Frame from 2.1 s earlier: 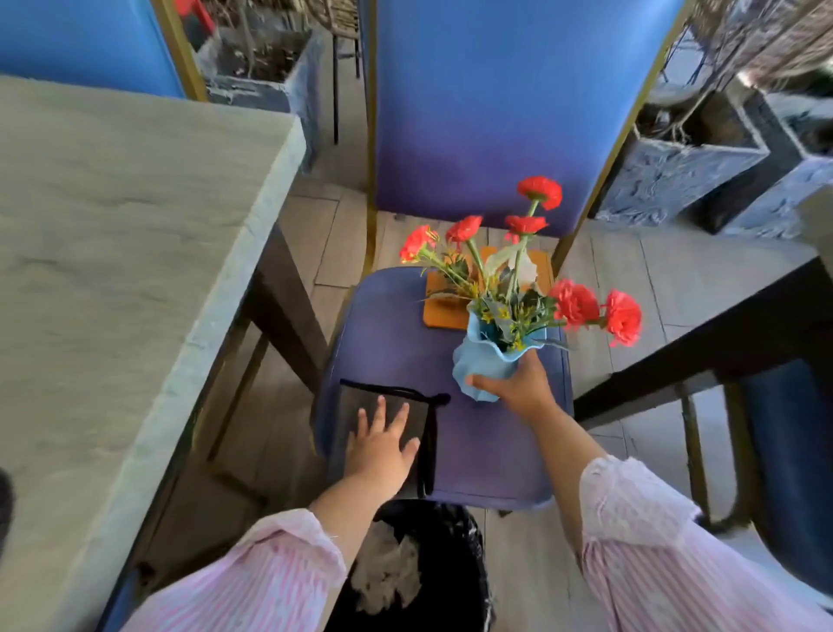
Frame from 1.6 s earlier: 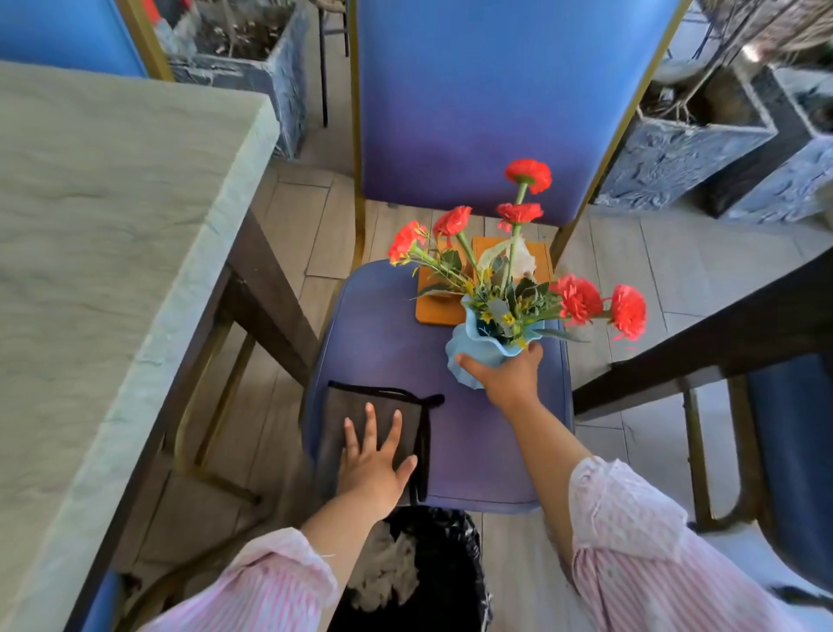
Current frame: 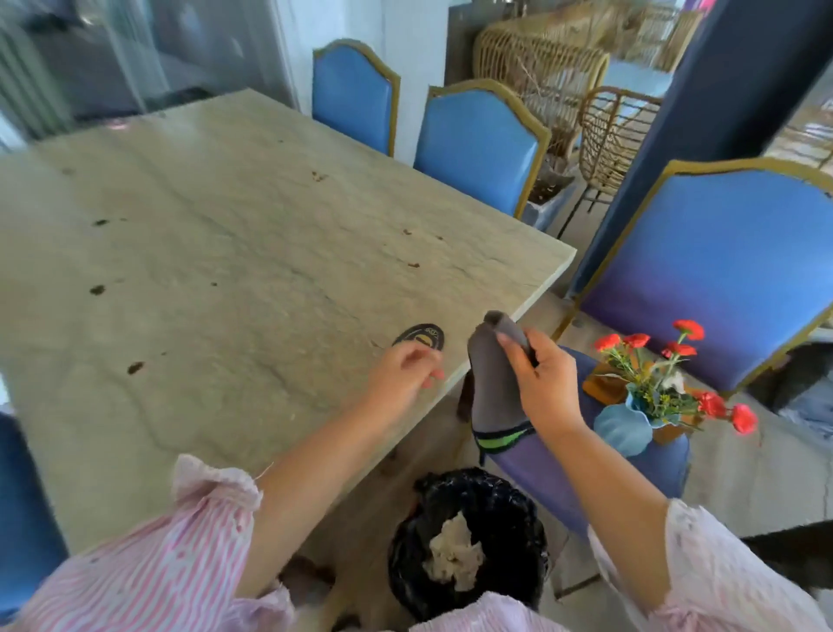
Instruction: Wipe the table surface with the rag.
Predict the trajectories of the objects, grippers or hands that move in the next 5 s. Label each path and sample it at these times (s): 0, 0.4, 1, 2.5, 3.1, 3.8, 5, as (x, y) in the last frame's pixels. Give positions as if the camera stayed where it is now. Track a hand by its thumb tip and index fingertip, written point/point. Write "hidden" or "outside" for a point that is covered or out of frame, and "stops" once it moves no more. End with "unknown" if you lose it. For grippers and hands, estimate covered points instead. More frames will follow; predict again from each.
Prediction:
dark gray rag with black trim: (497, 382) (301, 397) (245, 409) (159, 387) (171, 436) (128, 463) (143, 358)
left hand: (439, 350)/(444, 359) (227, 457)/(219, 428) (113, 479)/(105, 436) (65, 436)/(50, 420) (60, 488)/(49, 457) (54, 515)/(24, 492) outside/(7, 301)
right hand: (503, 337)/(505, 350) (270, 375)/(277, 375) (185, 443)/(191, 404) (110, 411)/(99, 393) (129, 462)/(108, 436) (75, 501)/(49, 483) (106, 344)/(125, 316)

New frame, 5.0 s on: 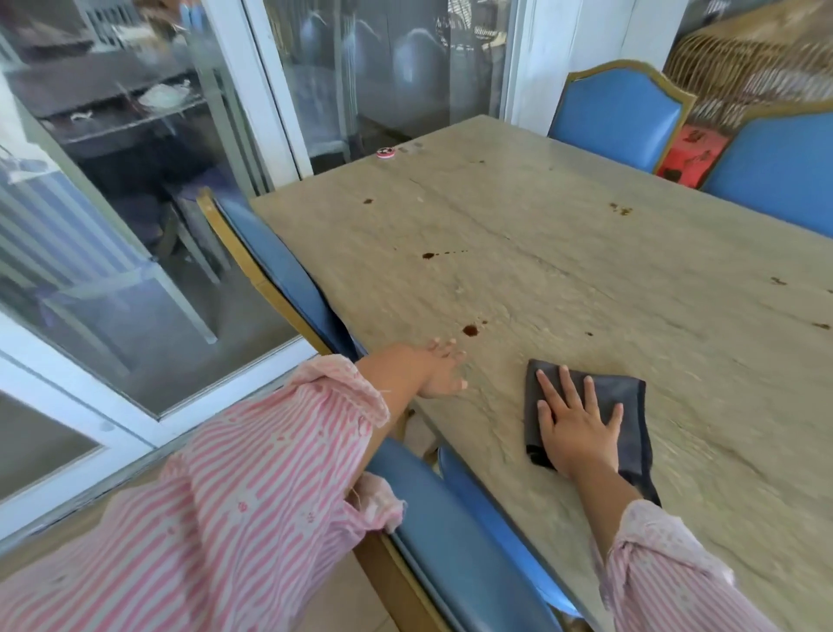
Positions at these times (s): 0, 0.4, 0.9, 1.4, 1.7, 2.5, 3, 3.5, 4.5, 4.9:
dark gray rag with black trim: (588, 421) (559, 383) (588, 374) (578, 363) (510, 331) (523, 328) (513, 341) (443, 348) (459, 290) (432, 266)
left hand: (465, 381)/(463, 347) (449, 363)/(464, 329) (429, 319)/(433, 289) (425, 309)/(435, 289) (423, 306)/(434, 289) (417, 305)/(425, 286) (409, 309)/(411, 288) (371, 305)/(369, 291) (377, 252)/(385, 233) (378, 253)/(387, 233)
right hand: (543, 400)/(544, 368) (522, 357)/(532, 333) (555, 347)/(571, 328) (550, 339)/(564, 319) (481, 313)/(488, 293) (494, 311)/(501, 290) (482, 324)/(487, 303) (415, 356)/(399, 338) (439, 280)/(450, 262) (410, 256)/(422, 244)

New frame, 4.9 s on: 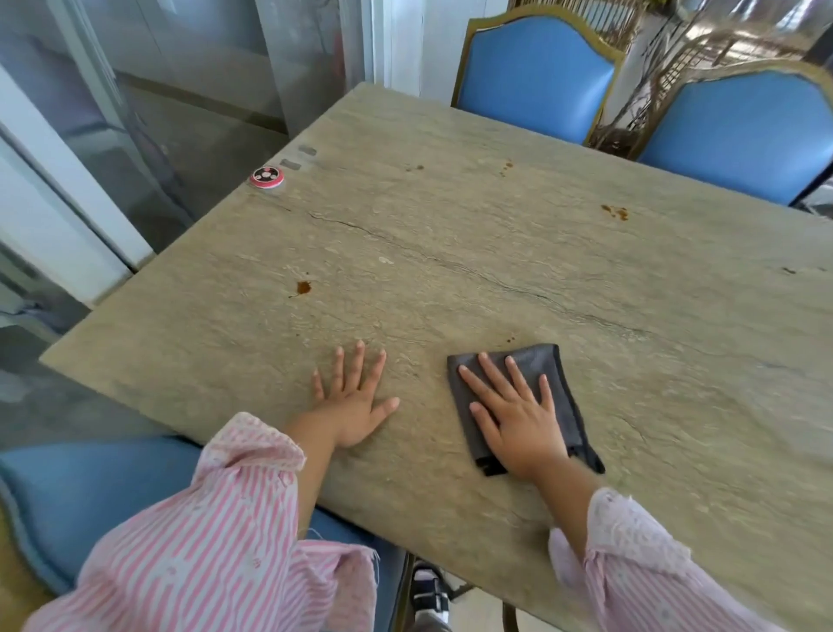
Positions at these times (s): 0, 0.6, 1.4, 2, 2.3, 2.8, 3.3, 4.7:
dark gray rag with black trim: (518, 407) (545, 361) (497, 313) (482, 328) (372, 380) (323, 334) (309, 313) (396, 270)
left hand: (397, 398)/(382, 348) (398, 397)/(383, 349) (397, 397)/(382, 348) (398, 396)/(370, 343) (266, 345)/(246, 292) (227, 354)/(206, 303) (228, 346)/(215, 295) (229, 346)/(217, 295)
right hand: (474, 400)/(466, 361) (503, 346)/(504, 314) (458, 298)/(464, 273) (440, 313)/(445, 286) (322, 394)/(309, 359) (282, 332)/(276, 299) (265, 310)/(266, 281) (358, 252)/(387, 233)

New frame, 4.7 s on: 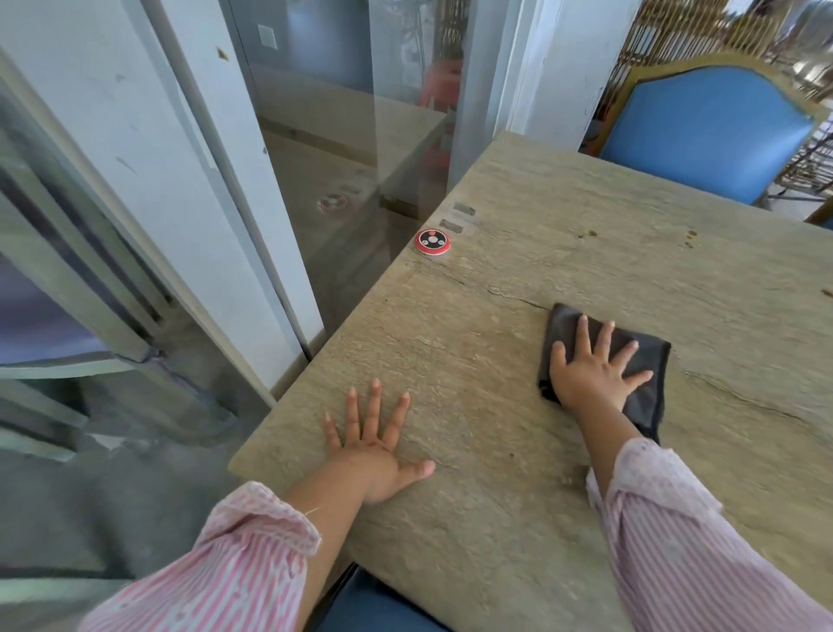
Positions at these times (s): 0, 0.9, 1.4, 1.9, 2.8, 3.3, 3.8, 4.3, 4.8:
dark gray rag with black trim: (604, 369) (406, 406) (384, 459) (411, 524) outside outside (798, 420) (683, 279) (703, 320)
left hand: (432, 465)/(405, 392) (331, 492)/(304, 429) (304, 512)/(285, 457) (306, 512)/(290, 461) outside/(754, 567) (786, 601)/(733, 519) (685, 386)/(653, 340) (658, 344)/(619, 308) (629, 327)/(598, 290)
right hand: (556, 343)/(583, 319) (355, 414)/(349, 370) (335, 479)/(319, 432) (369, 567)/(343, 500) outside outside (756, 416)/(748, 373) (651, 272)/(651, 256) (678, 328)/(671, 305)

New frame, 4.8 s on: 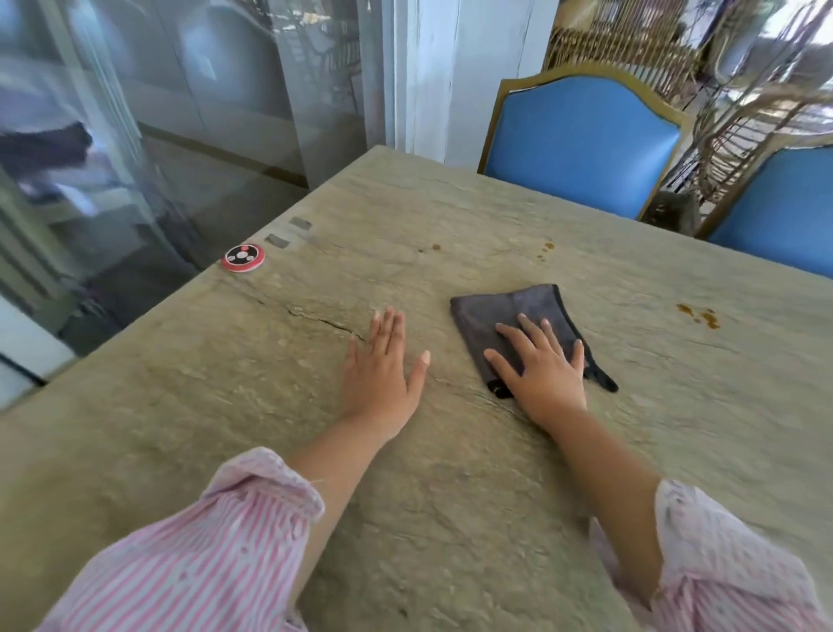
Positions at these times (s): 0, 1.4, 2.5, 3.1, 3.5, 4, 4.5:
dark gray rag with black trim: (521, 339) (547, 334) (556, 252) (575, 277) (610, 421) outside outside
left hand: (420, 348)/(395, 306) (448, 335)/(419, 298) (495, 348)/(466, 310) (482, 352)/(465, 314) (516, 387)/(480, 343) outside outside
right hand: (488, 349)/(495, 322) (510, 345)/(525, 312) (522, 256)/(534, 237) (541, 284)/(550, 261) (569, 437)/(580, 392) outside outside

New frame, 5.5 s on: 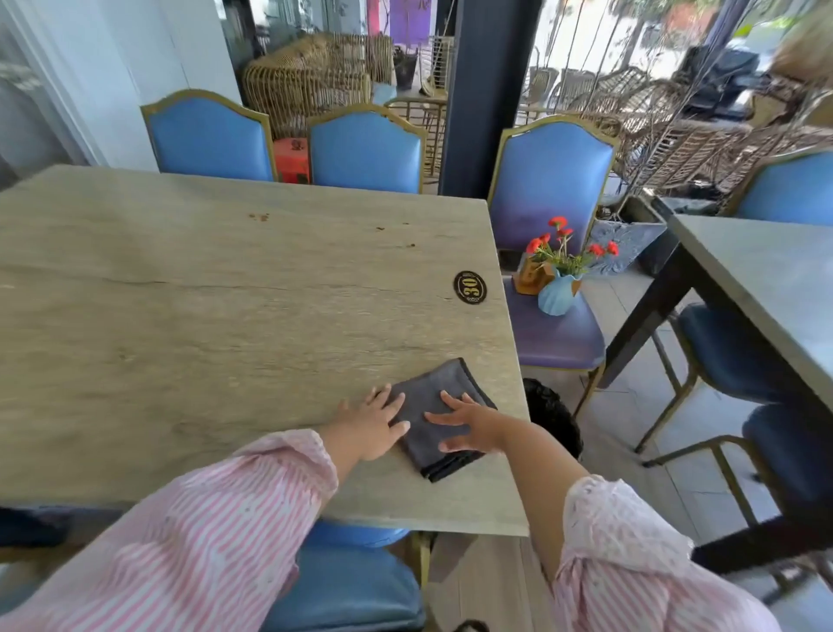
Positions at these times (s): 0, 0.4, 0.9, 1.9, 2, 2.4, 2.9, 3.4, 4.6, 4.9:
dark gray rag with black trim: (440, 416) (467, 356) (449, 322) (393, 265) (394, 259) (380, 263) (374, 260) (375, 246) (367, 214) (395, 213)
left hand: (407, 420)/(402, 388) (448, 374)/(429, 344) (441, 340)/(408, 322) (414, 250)/(390, 242) (413, 247)/(395, 234) (400, 250)/(379, 241) (395, 246)/(373, 239) (396, 235)/(376, 227) (388, 204)/(373, 197) (416, 207)/(406, 197)
right hand: (437, 446)/(421, 411) (476, 378)/(453, 358) (458, 340)/(434, 329) (441, 235)/(432, 222) (441, 233)/(432, 221) (441, 233)/(432, 221) (440, 213)/(435, 209) (439, 212)/(433, 207) stops

